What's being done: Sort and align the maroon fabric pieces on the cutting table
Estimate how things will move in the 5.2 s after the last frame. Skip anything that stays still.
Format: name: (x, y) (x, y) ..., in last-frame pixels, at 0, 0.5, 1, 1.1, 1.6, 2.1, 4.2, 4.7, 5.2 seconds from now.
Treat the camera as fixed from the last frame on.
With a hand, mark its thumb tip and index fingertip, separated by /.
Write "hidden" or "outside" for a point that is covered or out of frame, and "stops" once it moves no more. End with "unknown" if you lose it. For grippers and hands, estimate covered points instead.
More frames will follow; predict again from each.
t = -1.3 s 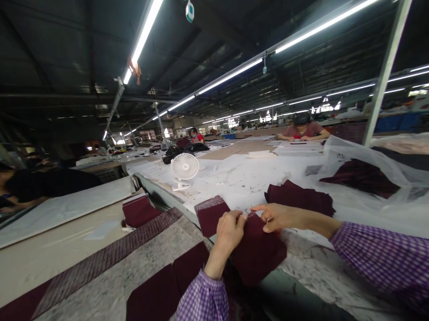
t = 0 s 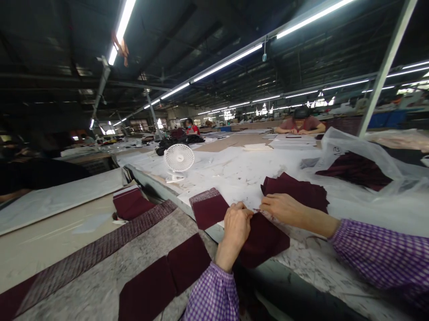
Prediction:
maroon fabric piece: (262, 239) (262, 240) (259, 242) (260, 243) (258, 243) (256, 243) (297, 191) stops
maroon fabric piece: (209, 209) (209, 209) (209, 209) (209, 209) (209, 209) (209, 209) (212, 206) (174, 202) (181, 207)
left hand: (249, 213)/(255, 218) (245, 216)/(251, 217) (236, 217)/(240, 224) (237, 217)/(240, 224) (223, 219)/(226, 218) (225, 223)/(229, 227) (211, 209)/(215, 210) (170, 203)/(173, 197) (189, 215)/(189, 213)
right hand: (266, 210)/(263, 214) (265, 215)/(255, 219) unknown

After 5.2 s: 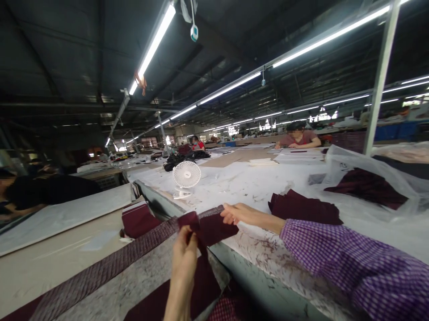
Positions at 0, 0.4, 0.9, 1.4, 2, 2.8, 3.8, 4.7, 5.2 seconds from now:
maroon fabric piece: (190, 225) (257, 246) (276, 260) (277, 265) (278, 265) (275, 262) (269, 265) (270, 263) (303, 214)
left hand: (197, 232)/(197, 230) (248, 250)/(253, 252) (256, 233)/(260, 232) (256, 233)/(262, 235) (256, 229)/(261, 236) (254, 234)/(262, 240) (240, 241)/(245, 245) (226, 240)/(227, 235) (223, 231)/(227, 234)
right hand: (223, 208)/(219, 217) (258, 241)/(245, 218) (273, 241)/(255, 224) (273, 226)/(270, 232) (271, 227)/(273, 233) unknown

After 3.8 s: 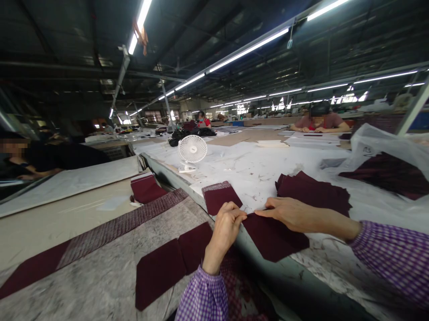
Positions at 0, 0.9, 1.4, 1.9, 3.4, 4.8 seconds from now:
maroon fabric piece: (274, 236) (277, 235) (313, 195) (314, 187) stops
left hand: (244, 214)/(249, 218) (230, 212)/(232, 208) (228, 204)/(232, 207) (228, 201)/(228, 199) (206, 188)/(211, 192) (219, 203)/(222, 197)
right hand: (280, 212)/(255, 214) (263, 214)/(256, 214) (307, 182)/(304, 180) (262, 188)/(256, 189) (225, 199)/(223, 199) (206, 188)/(208, 191)

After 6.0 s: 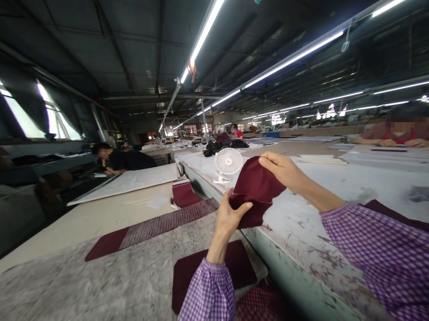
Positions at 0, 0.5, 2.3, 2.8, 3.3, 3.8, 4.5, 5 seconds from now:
maroon fabric piece: (259, 181) (293, 243) (287, 245) (311, 224) (290, 250) (276, 243) (330, 286) (340, 282)
maroon fabric piece: (251, 210) (253, 282) (263, 217) stops
left hand: (248, 203)/(237, 192) (253, 229)/(251, 233) (236, 197)/(232, 197) (266, 223)/(271, 225) (289, 244)/(281, 231) (277, 249)/(271, 231) (304, 239)/(307, 235) (313, 245)/(320, 246)
right hand: (259, 160)/(261, 168) (263, 212)/(254, 205) (273, 212)/(286, 219) (291, 188)/(291, 198) (272, 217)/(261, 233) (285, 213)/(281, 198) (330, 256)/(303, 235) (335, 239)/(326, 244)

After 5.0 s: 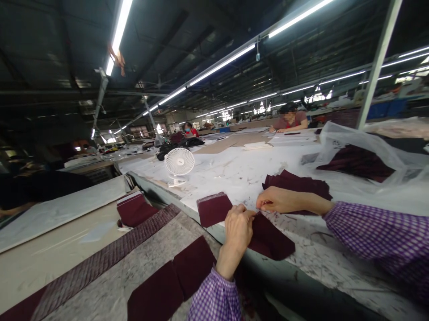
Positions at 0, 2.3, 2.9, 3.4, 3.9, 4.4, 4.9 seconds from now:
maroon fabric piece: (269, 237) (260, 234) (259, 235) (258, 237) (271, 235) (265, 236) (296, 194)
left hand: (252, 216)/(257, 215) (239, 219)/(245, 222) (229, 222)/(234, 221) (224, 222)/(229, 224) (280, 250)/(273, 245) (231, 229)/(232, 229) (222, 215)/(225, 217)

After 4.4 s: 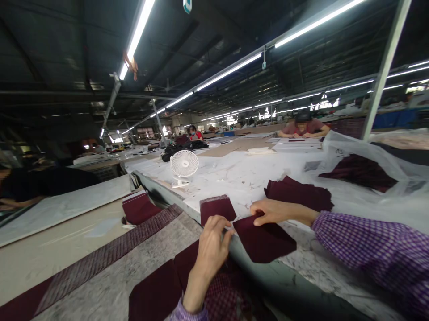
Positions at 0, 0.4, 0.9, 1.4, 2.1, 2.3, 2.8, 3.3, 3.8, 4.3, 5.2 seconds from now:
maroon fabric piece: (265, 238) (298, 200) (297, 193) stops
maroon fabric piece: (217, 209) (217, 209) (219, 209) (226, 207) (239, 190) (245, 184) (236, 181) (244, 178) (238, 186) (238, 196) (236, 210)
maroon fabric piece: hidden hidden hidden hidden (228, 213) (231, 208) (227, 211) (225, 211) (217, 222) (227, 205) (209, 206)
left hand: (232, 230)/(233, 231) (224, 216)/(227, 219) (217, 212)/(221, 213) (228, 214)/(232, 215) (228, 215)/(229, 212) (227, 214)/(230, 212) (222, 197)/(215, 190) (225, 197)/(222, 193) (214, 191)/(213, 205) (215, 192)/(219, 198) (192, 198)/(191, 196)
right hand: (257, 219)/(258, 217) (293, 181)/(286, 177) (229, 209)/(218, 204) (229, 203)/(234, 207) (237, 180)/(242, 186) (246, 173)/(249, 178) (241, 173)/(235, 170) (236, 165)/(239, 169) (233, 165)/(236, 166) unknown

